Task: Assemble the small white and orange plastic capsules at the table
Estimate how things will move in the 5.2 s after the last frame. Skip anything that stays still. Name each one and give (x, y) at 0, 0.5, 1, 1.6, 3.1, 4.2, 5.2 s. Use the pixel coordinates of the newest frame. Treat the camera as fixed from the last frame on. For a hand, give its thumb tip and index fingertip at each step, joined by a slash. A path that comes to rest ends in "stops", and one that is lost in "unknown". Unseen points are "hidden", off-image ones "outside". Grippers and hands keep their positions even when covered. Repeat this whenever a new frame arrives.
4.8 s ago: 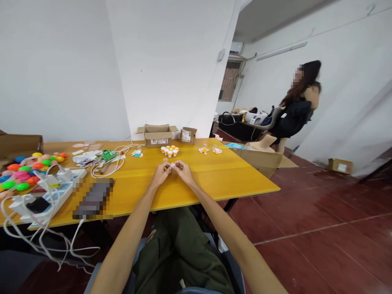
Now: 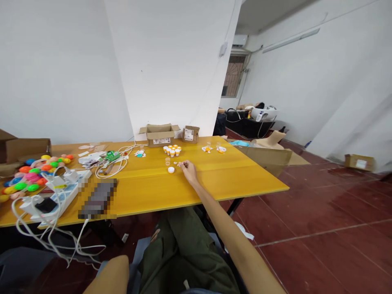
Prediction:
small white and orange plastic insert: (179, 164) (184, 161) (181, 159) (171, 160) (171, 163) stops
right hand: (178, 162)/(179, 167) (183, 159)/(183, 164) (178, 159)/(180, 161) (172, 165)/(168, 161) (169, 166)/(170, 161) (173, 163)/(170, 162) (170, 165)/(170, 164)

